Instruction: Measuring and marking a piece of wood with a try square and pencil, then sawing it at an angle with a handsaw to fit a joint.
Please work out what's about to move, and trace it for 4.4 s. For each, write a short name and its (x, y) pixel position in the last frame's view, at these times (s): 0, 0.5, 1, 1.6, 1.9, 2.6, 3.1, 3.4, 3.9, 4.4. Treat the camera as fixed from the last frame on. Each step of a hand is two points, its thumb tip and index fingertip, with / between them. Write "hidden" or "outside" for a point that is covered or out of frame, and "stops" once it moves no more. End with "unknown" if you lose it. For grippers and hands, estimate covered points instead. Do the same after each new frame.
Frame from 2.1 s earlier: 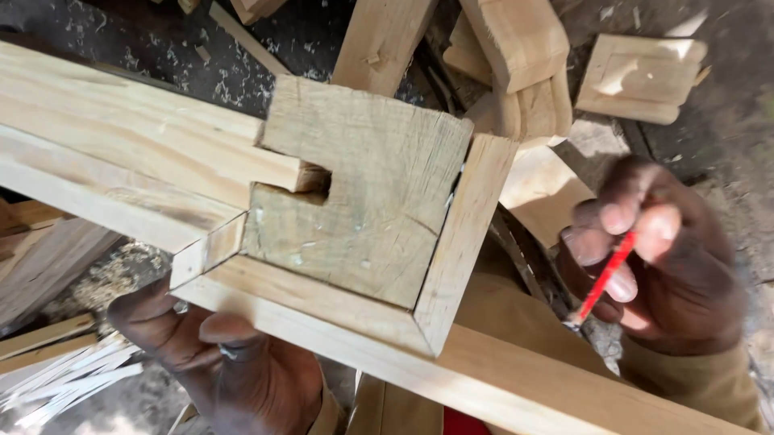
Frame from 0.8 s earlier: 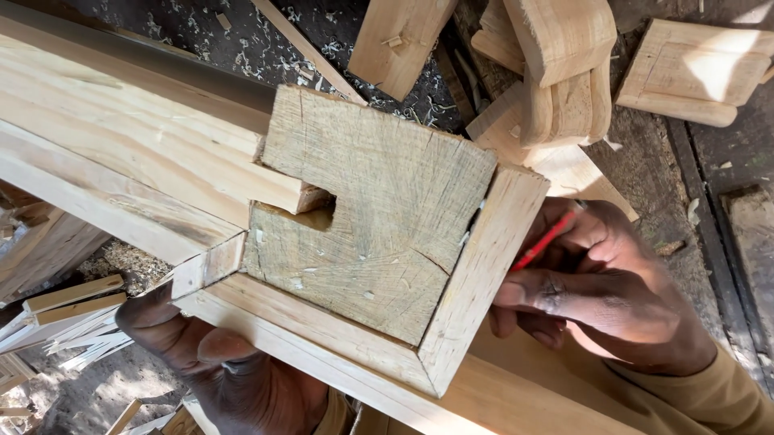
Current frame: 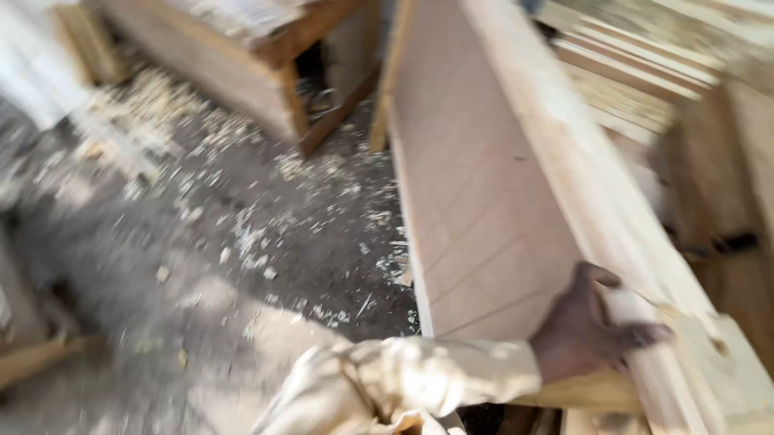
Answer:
pale wooden strip: (665, 393) (425, 389) (300, 261) (236, 173) (198, 105) (175, 10) outside outside outside outside
red pencil: hidden hidden hidden (263, 149) (211, 65) (189, 20) outside outside outside outside
left hand: (657, 321)/(613, 278) (402, 372)/(426, 316) (266, 267)/(264, 252) (209, 208)/(193, 207) (186, 142)/(180, 136) (144, 9)/outside outside outside outside outside

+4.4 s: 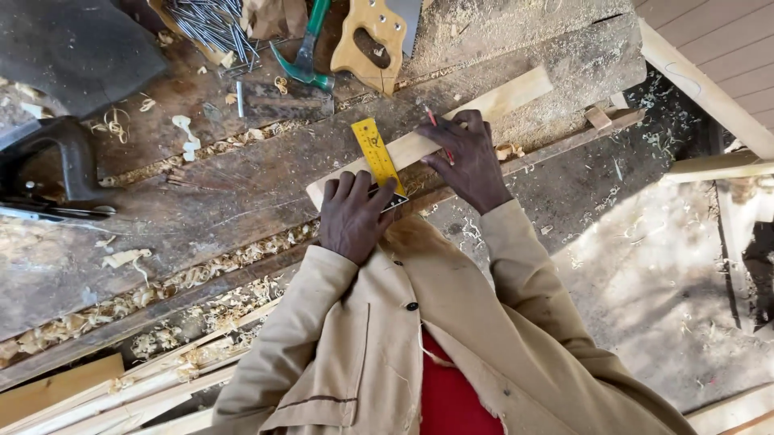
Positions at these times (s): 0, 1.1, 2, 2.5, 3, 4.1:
pale wooden strip: (433, 137) (434, 135) (438, 132) (438, 133) (436, 131) (420, 146)
red pencil: (439, 135) (438, 161) (417, 157) (411, 158) (431, 178) hidden
yellow and black try square: (380, 167) (373, 163) (378, 157) (377, 157) (378, 158) (474, 166)
left hand: (391, 212)/(390, 179) (382, 206)/(377, 163) (383, 203)/(380, 160) (384, 203)/(380, 160) (385, 204)/(379, 161) (348, 185)/(341, 153)
right hand: (416, 162)/(416, 125) (429, 155)/(426, 139) (416, 159)/(409, 141) (413, 162)/(404, 145) (427, 179)/(418, 168) (481, 179)/(474, 161)

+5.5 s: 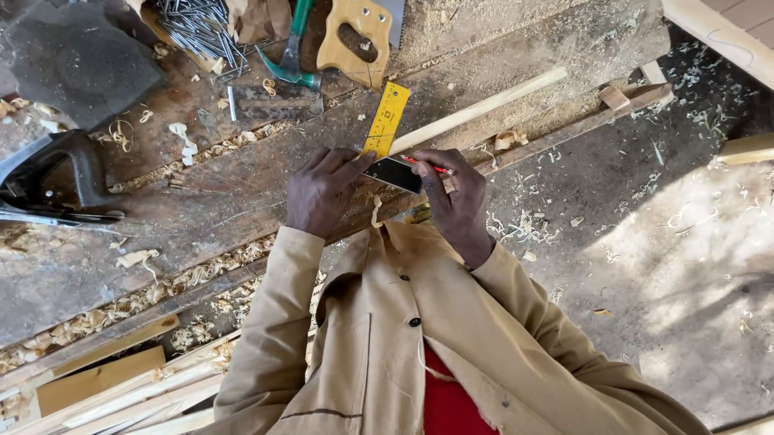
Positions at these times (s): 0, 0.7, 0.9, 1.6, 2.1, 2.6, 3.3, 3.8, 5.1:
pale wooden strip: (441, 124) (444, 124) (445, 122) (439, 129) (436, 135) (437, 136) (485, 107) (526, 81) (496, 108)
red pencil: (428, 166) (417, 158) (419, 151) (425, 155) (320, 111) (213, 67) stops
yellow and black try square: (382, 143) (383, 141) (382, 140) (384, 147) (310, 71) (229, 80) stops
handsaw with tan wooden handle: (369, 22) (369, 22) (369, 22) (369, 22) (369, 22) outside (664, 39) (670, 181) (485, 308)
left hand: (366, 175)/(371, 156) (364, 176)/(375, 154) (362, 175)/(374, 154) (370, 190)/(368, 156) (358, 177)/(353, 150) (358, 175)/(356, 154) (412, 155)/(417, 129) (453, 131)/(462, 103) (440, 136)/(473, 105)
right hand: (422, 165)/(420, 154) (411, 156)/(408, 150) (412, 150)/(408, 144) (418, 146)/(417, 138) (338, 107)/(324, 95) (343, 81)/(335, 31) (647, 179)/(682, 154) (610, 289)/(621, 254) (475, 386)/(476, 344)

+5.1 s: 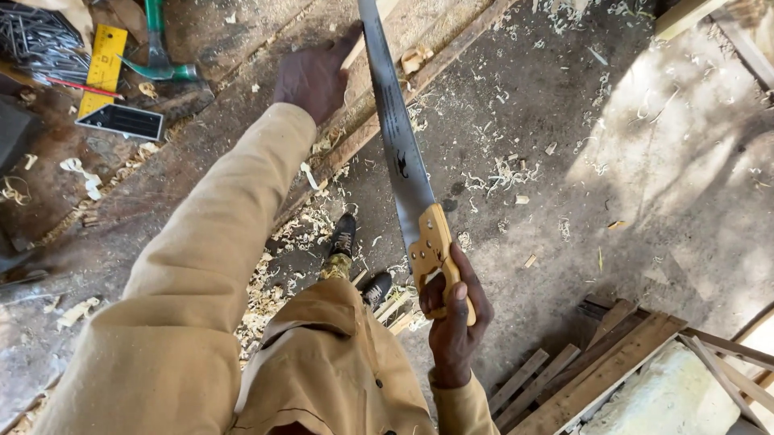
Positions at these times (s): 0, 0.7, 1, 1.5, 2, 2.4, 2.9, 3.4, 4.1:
pale wooden strip: (377, 14) (355, 44) (378, 12) outside (368, 19) (382, 12) (357, 29) (376, 13) (378, 19)
handsaw with tan wooden handle: (408, 169) (403, 180) (401, 162) (389, 109) (391, 150) (377, 99) (365, 90) (386, 203) (366, 142)
left hand: (340, 70)/(355, 22) (338, 67)/(352, 17) (335, 62)/(355, 14) (326, 68)/(345, 6) (325, 78)/(338, 19) (328, 77)/(343, 25) (333, 81)/(344, 28) (330, 87)/(335, 43) (332, 85)/(338, 40)
right hand: (462, 285)/(451, 247) (462, 288)/(451, 258) (457, 269)/(450, 238) (442, 200)/(434, 173) (444, 259)/(436, 234) (431, 203)/(423, 177) (419, 178)/(412, 151) (442, 305)/(436, 280) (431, 237)/(423, 213)

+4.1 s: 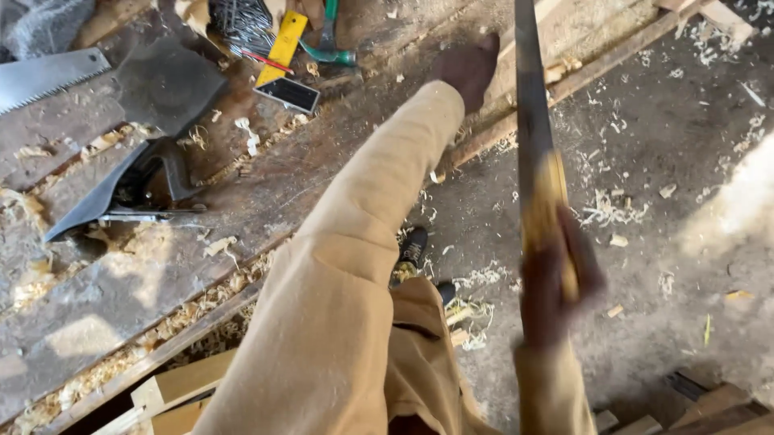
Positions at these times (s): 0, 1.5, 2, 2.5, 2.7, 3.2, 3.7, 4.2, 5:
handsaw with tan wooden handle: (535, 127) (527, 169) (525, 48) (524, 191) (537, 37) (529, 55) (530, 134) (522, 183) (534, 53)
left hand: (469, 78)/(487, 35) (467, 67)/(485, 13) (465, 80)/(483, 32) (462, 87)/(481, 33) (467, 86)/(489, 37) (467, 79)/(489, 34) (468, 78)/(484, 42) (463, 73)/(485, 24) (469, 85)/(490, 38)
right hand: (563, 239)/(557, 214) (541, 285)/(544, 260) (546, 125)/(551, 95) (550, 270)/(552, 241) (553, 132)/(561, 105) (541, 178)/(547, 153) (546, 236)/(544, 212) (536, 297)/(540, 271) (547, 153)/(546, 124)

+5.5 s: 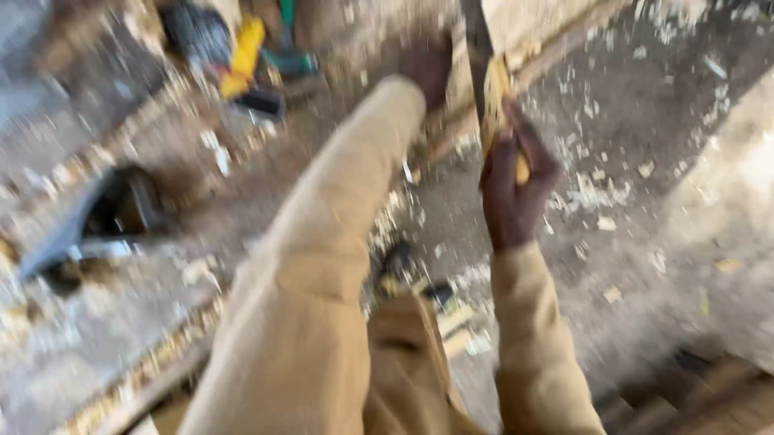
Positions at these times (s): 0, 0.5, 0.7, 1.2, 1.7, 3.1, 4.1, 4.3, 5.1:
pale wooden strip: (490, 14) (469, 44) (489, 23) (494, 25) (493, 38) (477, 37) (479, 35) (502, 25) (475, 43)
handsaw with tan wooden handle: (481, 51) (495, 52) (486, 102) (485, 50) (506, 190) (506, 50) (503, 145) (494, 43) (498, 180)
left hand: (430, 86)/(446, 34) (429, 103)/(450, 60) (437, 76)/(453, 28) (447, 65)/(468, 20) (447, 89)/(455, 47) (447, 83)/(461, 40) (446, 75)/(457, 37) (451, 78)/(460, 34) (452, 73)/(455, 53)
right hand: (511, 146)/(504, 120) (511, 136)/(518, 118) (501, 198)/(506, 169) (514, 114)/(516, 89) (538, 304)/(531, 278) (520, 118)/(512, 103) (534, 239)/(532, 216) (508, 113)/(509, 83) (525, 277)/(525, 251)

